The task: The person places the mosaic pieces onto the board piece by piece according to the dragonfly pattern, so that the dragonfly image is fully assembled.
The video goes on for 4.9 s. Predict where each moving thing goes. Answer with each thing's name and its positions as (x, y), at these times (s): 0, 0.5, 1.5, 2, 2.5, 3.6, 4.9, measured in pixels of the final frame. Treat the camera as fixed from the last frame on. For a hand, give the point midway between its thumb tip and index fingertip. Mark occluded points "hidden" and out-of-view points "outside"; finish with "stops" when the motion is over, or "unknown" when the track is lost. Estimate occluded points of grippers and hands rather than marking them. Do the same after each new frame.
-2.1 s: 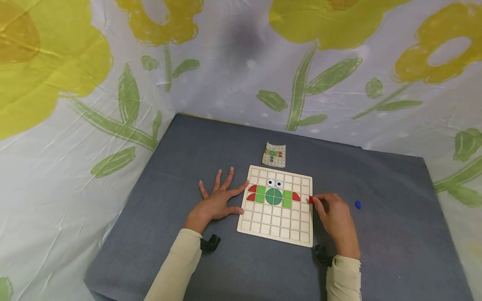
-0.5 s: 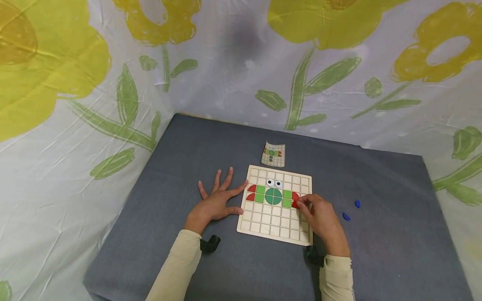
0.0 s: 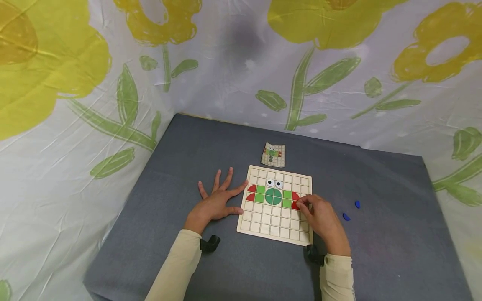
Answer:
blue semicircle mosaic piece: hidden hidden hidden (326, 216) (326, 216) (322, 215) (270, 208)
right hand: (291, 205) (291, 206) (292, 205) (316, 200) (335, 208) (316, 212) (264, 208)

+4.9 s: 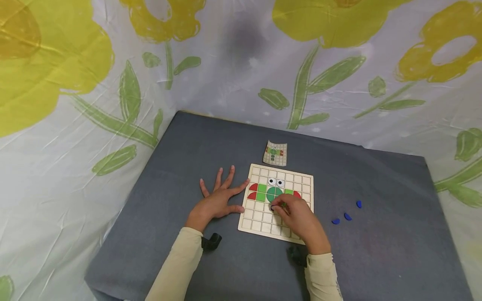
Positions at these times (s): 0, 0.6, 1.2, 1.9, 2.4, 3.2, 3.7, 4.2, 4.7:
blue semicircle mosaic piece: (336, 222) (336, 222) (336, 222) (336, 222) (337, 220) (337, 218) (331, 215) (324, 210) (301, 203)
right hand: (266, 207) (264, 207) (263, 209) (284, 202) (322, 208) (327, 217) (324, 215) (315, 209) (294, 203)

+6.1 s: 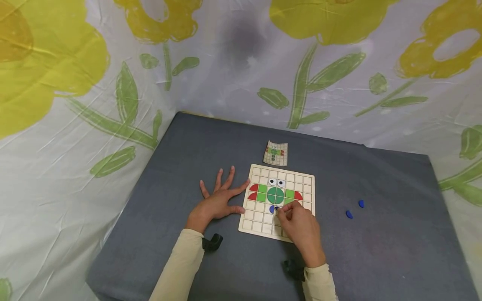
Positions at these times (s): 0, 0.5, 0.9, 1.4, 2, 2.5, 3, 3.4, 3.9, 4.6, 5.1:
blue semicircle mosaic piece: (349, 214) (349, 214) (349, 214) (349, 214) (349, 214) (349, 214) (349, 214) (349, 213) (349, 213) (330, 205) (286, 206)
right hand: (275, 210) (274, 211) (272, 211) (271, 209) (272, 209) (297, 203) (333, 206) (344, 208) (343, 213) (322, 203) (281, 207)

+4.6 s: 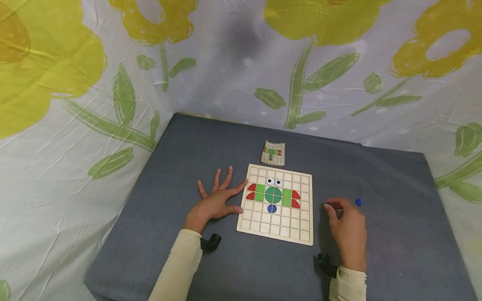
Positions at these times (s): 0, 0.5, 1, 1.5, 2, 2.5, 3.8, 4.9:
blue semicircle mosaic piece: (327, 204) (284, 205) (269, 211) (267, 218) stops
right hand: (319, 202) (279, 206) (265, 211) (262, 216) (261, 216) (264, 215) (345, 202) (353, 201)

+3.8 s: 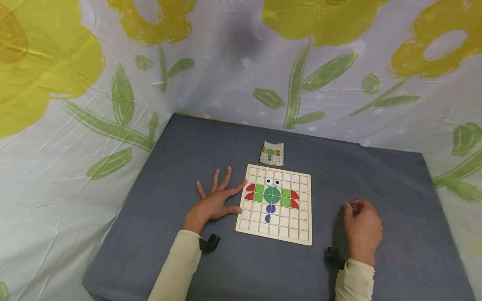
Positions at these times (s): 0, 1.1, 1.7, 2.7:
blue semicircle mosaic piece: hidden hidden (338, 199) (274, 218)
right hand: (344, 202) (352, 201) (332, 200) (271, 218)

